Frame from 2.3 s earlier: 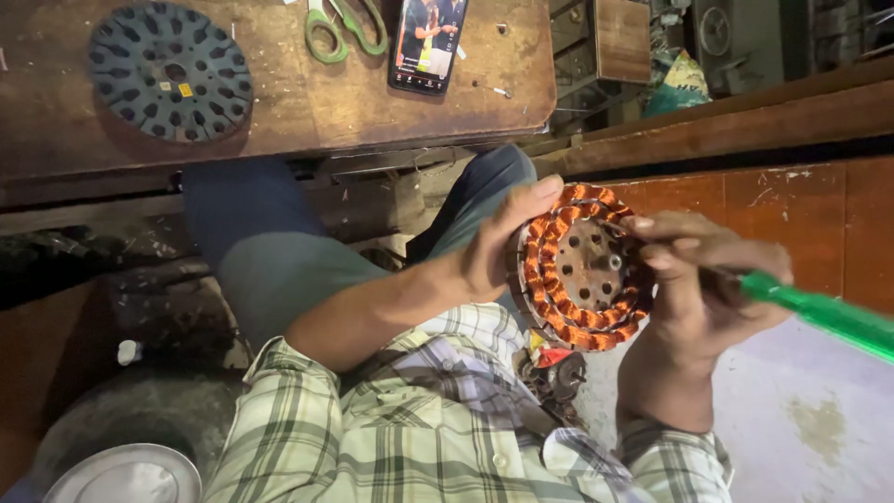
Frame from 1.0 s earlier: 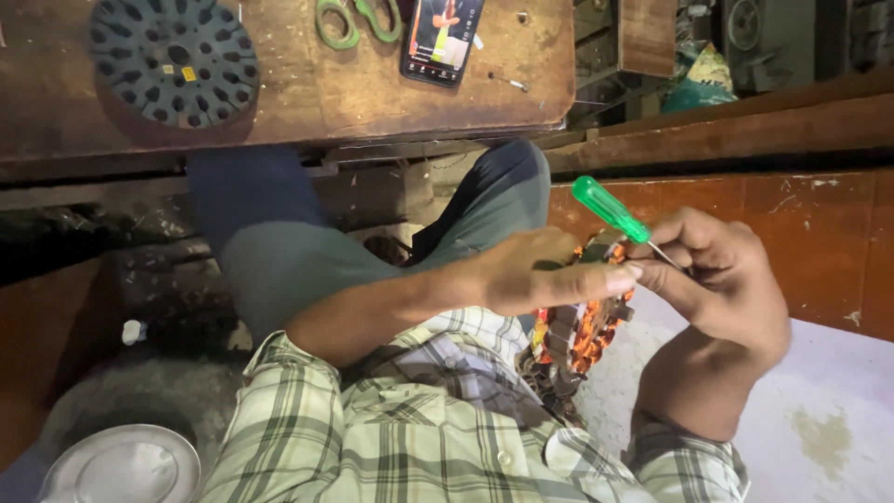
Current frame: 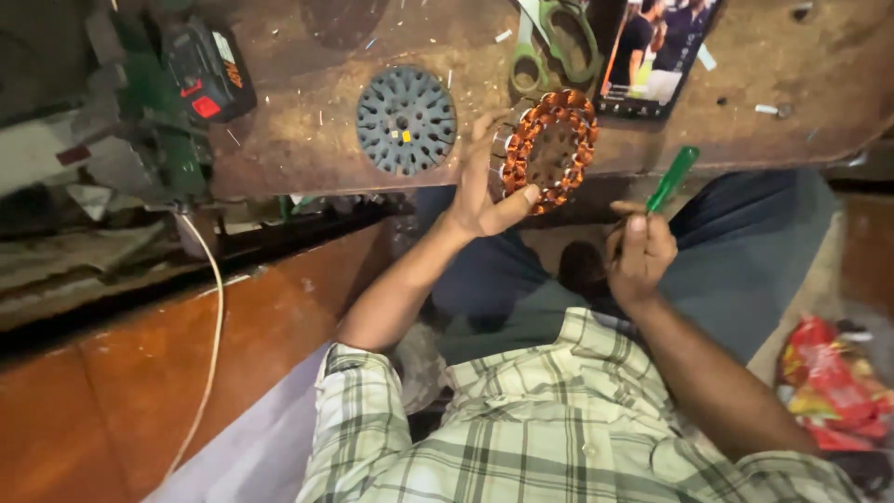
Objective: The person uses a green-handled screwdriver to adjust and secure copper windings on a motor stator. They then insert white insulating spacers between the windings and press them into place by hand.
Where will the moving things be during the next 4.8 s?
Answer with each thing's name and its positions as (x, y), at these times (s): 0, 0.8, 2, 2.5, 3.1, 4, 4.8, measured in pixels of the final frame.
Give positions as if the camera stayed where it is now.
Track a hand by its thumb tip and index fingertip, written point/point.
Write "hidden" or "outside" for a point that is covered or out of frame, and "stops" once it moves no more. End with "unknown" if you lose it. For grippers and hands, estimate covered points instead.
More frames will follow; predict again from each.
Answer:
copper-wound motor stator: (550, 151) (520, 139) (533, 134) (519, 149) (519, 143) (519, 140) (512, 147)
green-handled screwdriver: (658, 200) (642, 191) (632, 201) (626, 202) (621, 203) (620, 199) (611, 196)
left hand: (529, 199)/(526, 131) (506, 172)/(476, 130) (517, 134)/(495, 101) (511, 140)/(500, 94) (507, 138)/(476, 89) (471, 129)/(459, 86) (483, 144)/(476, 109)
right hand: (639, 217)/(616, 213) (621, 210)/(601, 209) (615, 216)/(598, 212) (612, 218)/(593, 213) (608, 213)/(589, 212) (607, 211)/(591, 212) (599, 207)/(583, 211)

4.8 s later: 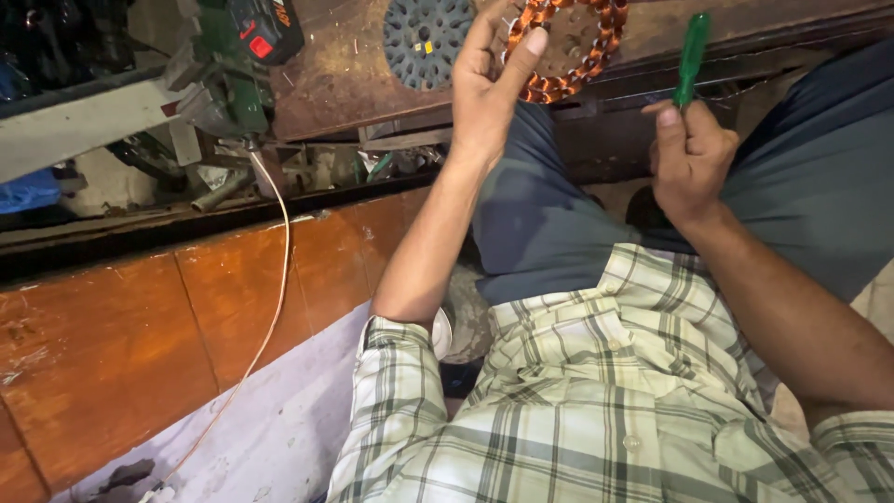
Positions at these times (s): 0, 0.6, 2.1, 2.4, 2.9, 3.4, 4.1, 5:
copper-wound motor stator: (566, 43) (573, 47) (569, 49) (564, 47) (561, 39) (556, 44) (554, 52) (549, 56)
left hand: (533, 41)/(527, 6) (570, 74)/(560, 20) (577, 63)/(555, 32) (575, 62)/(548, 29) (560, 49)/(546, 31) (564, 55)/(544, 36) (561, 65)/(538, 25) (556, 63)/(539, 30)

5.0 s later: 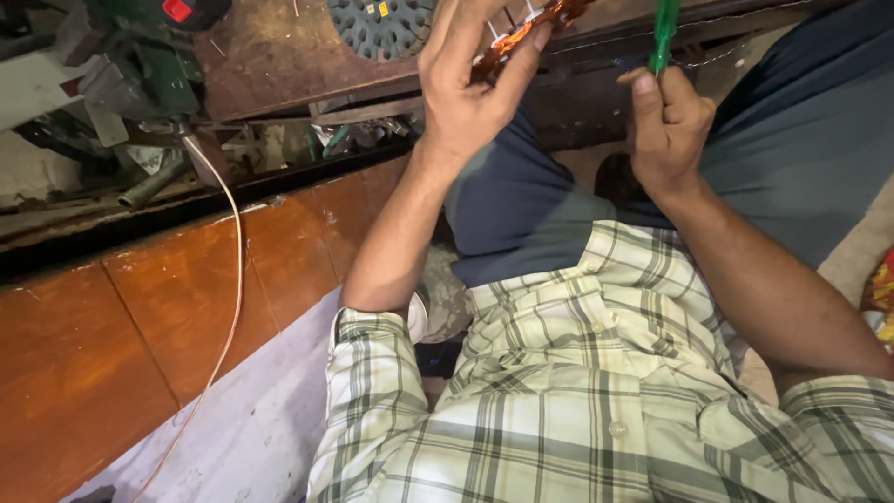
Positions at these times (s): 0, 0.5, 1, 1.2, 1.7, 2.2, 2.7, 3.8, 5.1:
left hand: (533, 31)/outside (536, 37)/outside (539, 23)/outside (542, 20)/outside (542, 16)/outside (557, 24)/outside (543, 24)/outside (554, 19)/(529, 1) (537, 23)/outside

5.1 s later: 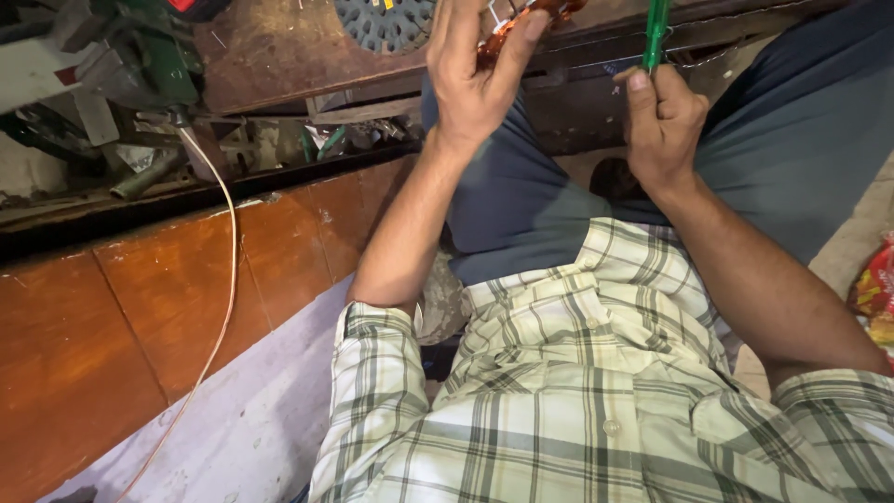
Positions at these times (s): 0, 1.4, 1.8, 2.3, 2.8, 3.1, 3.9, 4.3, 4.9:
copper-wound motor stator: (520, 14) (505, 23) (503, 20) (504, 14) (507, 20) (507, 17) (535, 30) (517, 58) (511, 57)
green-handled screwdriver: (651, 59) (653, 54) (652, 55) (654, 52) (655, 55) (652, 57) (732, 43) (728, 48) (700, 39)
left hand: (534, 19)/outside (536, 23)/outside (532, 17)/outside (532, 13)/outside outside/(521, 9) (552, 9)/(533, 3) (554, 52)/outside (530, 76)/(527, 28) (526, 70)/(520, 26)
right hand: (637, 70)/(622, 89) (638, 67)/(623, 85) (638, 68)/(622, 88) (640, 67)/(622, 87) (641, 72)/(626, 84) (638, 69)/(625, 84) (674, 77)/(664, 75) (600, 47)/(643, 35) (577, 45)/(587, 43)

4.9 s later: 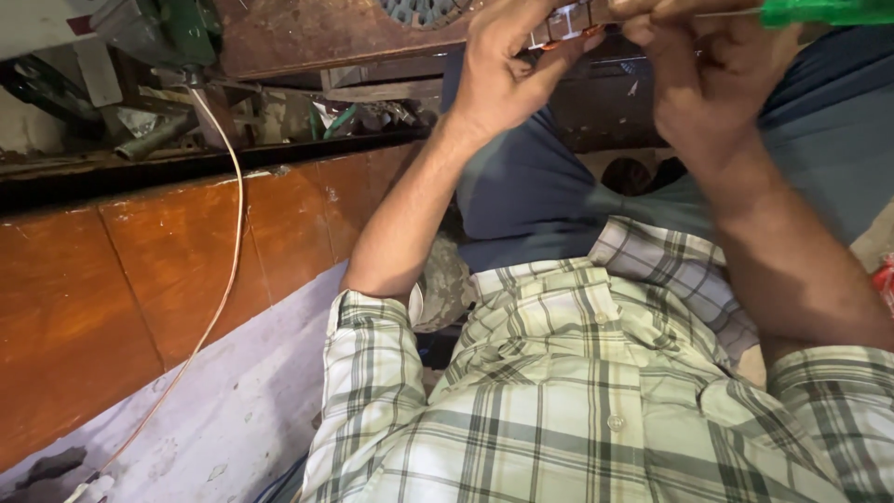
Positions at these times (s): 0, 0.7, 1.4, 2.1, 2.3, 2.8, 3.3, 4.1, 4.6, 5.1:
copper-wound motor stator: (570, 22) (573, 17) (574, 14) (577, 10) (574, 8) outside (552, 3) (568, 1) (572, 8) (591, 7)
green-handled screwdriver: (775, 13) (728, 18) outside (764, 42) (712, 105) outside (804, 16) (802, 6) (802, 10) (807, 13)
left hand: (578, 40)/outside (579, 40)/outside (575, 40)/outside (569, 38)/outside (575, 35)/outside (568, 23)/outside (550, 22)/outside (559, 21)/outside (565, 10)/outside outside
right hand: (643, 13)/(656, 10) (623, 21)/(637, 17) outside (625, 16)/(655, 17) (610, 45)/(640, 53) outside (683, 5)/outside outside outside outside

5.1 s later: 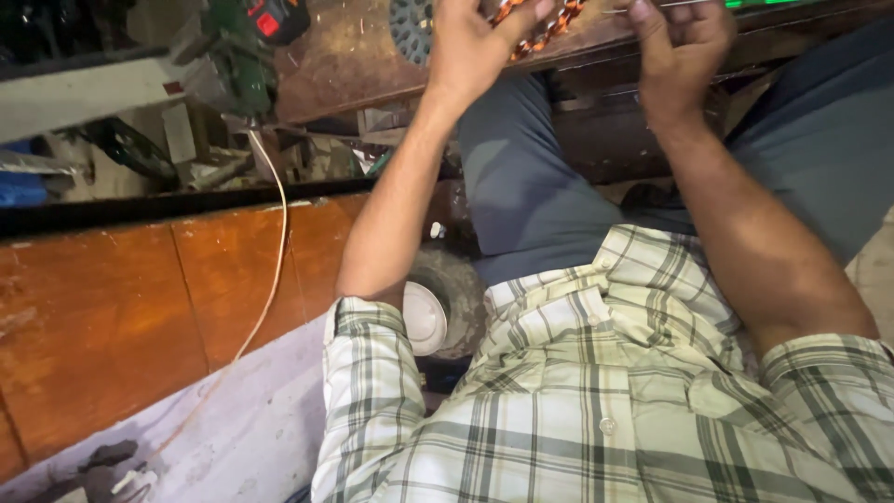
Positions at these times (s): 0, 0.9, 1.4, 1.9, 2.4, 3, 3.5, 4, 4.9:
copper-wound motor stator: (539, 20) outside outside outside outside outside outside outside (546, 31)
green-handled screwdriver: (735, 3) outside outside outside outside outside outside outside (695, 39)
left hand: (542, 1)/outside outside outside outside (542, 4)/outside (549, 15)/outside (550, 16)/outside (557, 18)/outside (569, 78)/outside
right hand: outside outside outside outside outside outside outside outside (597, 37)/(603, 26)

